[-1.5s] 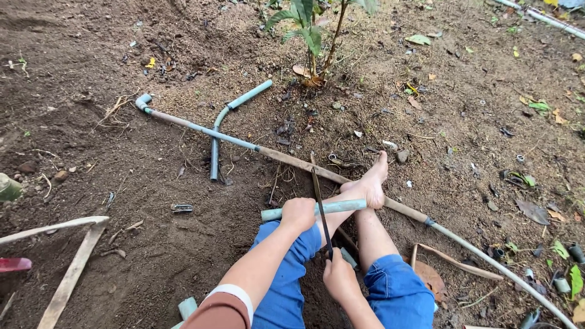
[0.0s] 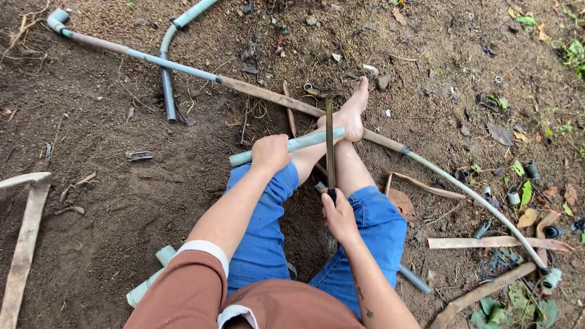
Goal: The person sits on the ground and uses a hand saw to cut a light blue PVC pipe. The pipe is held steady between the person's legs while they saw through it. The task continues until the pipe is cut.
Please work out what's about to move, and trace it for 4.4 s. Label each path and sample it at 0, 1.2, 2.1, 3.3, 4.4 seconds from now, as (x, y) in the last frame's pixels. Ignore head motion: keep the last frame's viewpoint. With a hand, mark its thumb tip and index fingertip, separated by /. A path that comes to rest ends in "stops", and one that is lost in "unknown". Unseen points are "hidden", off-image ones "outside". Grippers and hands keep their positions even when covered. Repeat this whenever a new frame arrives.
hand saw with black handle: (330, 154) (306, 149) (304, 150) (299, 146) (299, 127)
right hand: (326, 196)/(320, 196) (319, 199)/(322, 186) (315, 201)/(320, 193) (310, 195)/(314, 187) (307, 178)/(314, 167)

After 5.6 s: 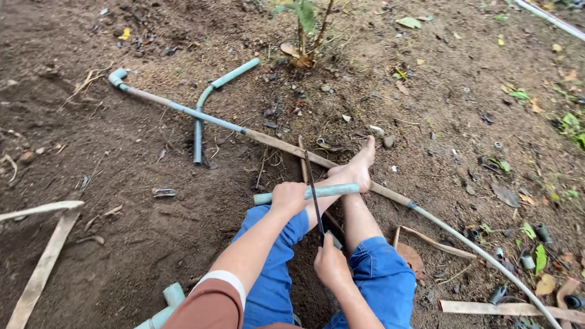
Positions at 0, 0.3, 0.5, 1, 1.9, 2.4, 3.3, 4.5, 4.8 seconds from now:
hand saw with black handle: (314, 196) (314, 199) (313, 197) (309, 180) (309, 179) (313, 195) (314, 194) (312, 180) (314, 196)
right hand: (320, 249)/(329, 234) (319, 248)/(323, 244) (319, 252)/(324, 246) (315, 228)/(319, 218) (310, 220)/(319, 216) (318, 246)/(322, 240) (318, 241)/(322, 233) (315, 225)/(320, 224) (318, 243)/(323, 237)

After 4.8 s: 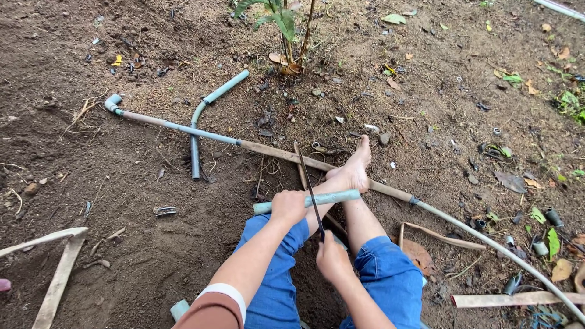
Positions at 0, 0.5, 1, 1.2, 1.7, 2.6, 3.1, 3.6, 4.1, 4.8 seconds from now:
hand saw with black handle: (313, 199) (311, 199) (319, 212) (318, 210) (316, 204) (318, 211) (319, 213) (311, 191) (310, 187) (315, 203)
right hand: (321, 246)/(326, 239) (321, 246)/(326, 239) (327, 263)/(332, 251) (326, 258)/(331, 248) (325, 251)/(329, 241) (326, 262)/(327, 254) (327, 264)/(330, 253) (319, 240)/(322, 233) (319, 231)/(321, 225) (321, 249)/(325, 242)

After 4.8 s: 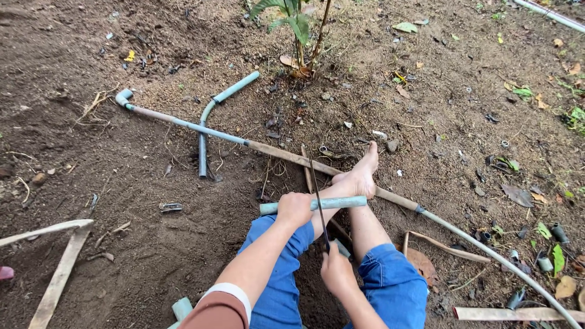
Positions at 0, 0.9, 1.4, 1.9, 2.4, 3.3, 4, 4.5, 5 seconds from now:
hand saw with black handle: (320, 207) (317, 192) (320, 208) (322, 210) (322, 210) (320, 207) (321, 215) (320, 207) (321, 210)
left hand: (306, 209)/(305, 208) (308, 212)/(305, 208) (310, 211)/(304, 206) (315, 211)/(304, 207) (316, 196)/(306, 206) stops
right hand: (325, 254)/(329, 247) (323, 235)/(324, 231) (327, 256)/(331, 247) (327, 254)/(328, 250) (332, 247)/(318, 258) (332, 241)/(320, 258) (332, 250)/(321, 268) stops

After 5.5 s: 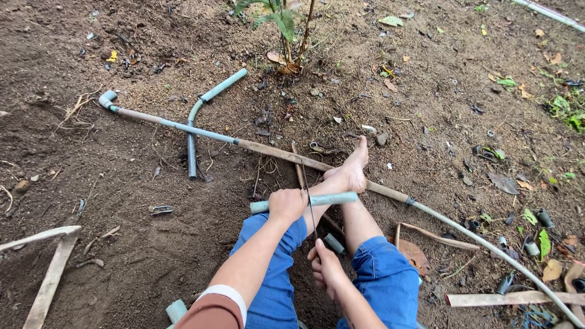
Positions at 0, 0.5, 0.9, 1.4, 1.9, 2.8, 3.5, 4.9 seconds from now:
right hand: (321, 240)/(311, 258) (324, 245)/(313, 264) (320, 232)/(310, 251) (322, 231)/(312, 251) (323, 233)/(314, 252) (319, 226)/(310, 247) (320, 231)/(310, 252) (318, 233)/(309, 253)

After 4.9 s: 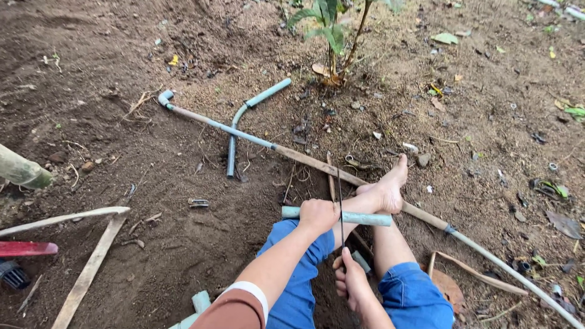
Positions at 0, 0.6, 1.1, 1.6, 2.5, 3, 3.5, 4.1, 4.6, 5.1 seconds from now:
right hand: (349, 249)/(337, 267) (349, 230)/(339, 249) (349, 231)/(339, 250) (351, 229)/(339, 248) (348, 251)/(336, 270) (349, 255)/(337, 275) (350, 253)/(338, 273) (348, 256)/(337, 276) (348, 254)/(336, 275) (349, 241)/(336, 261)

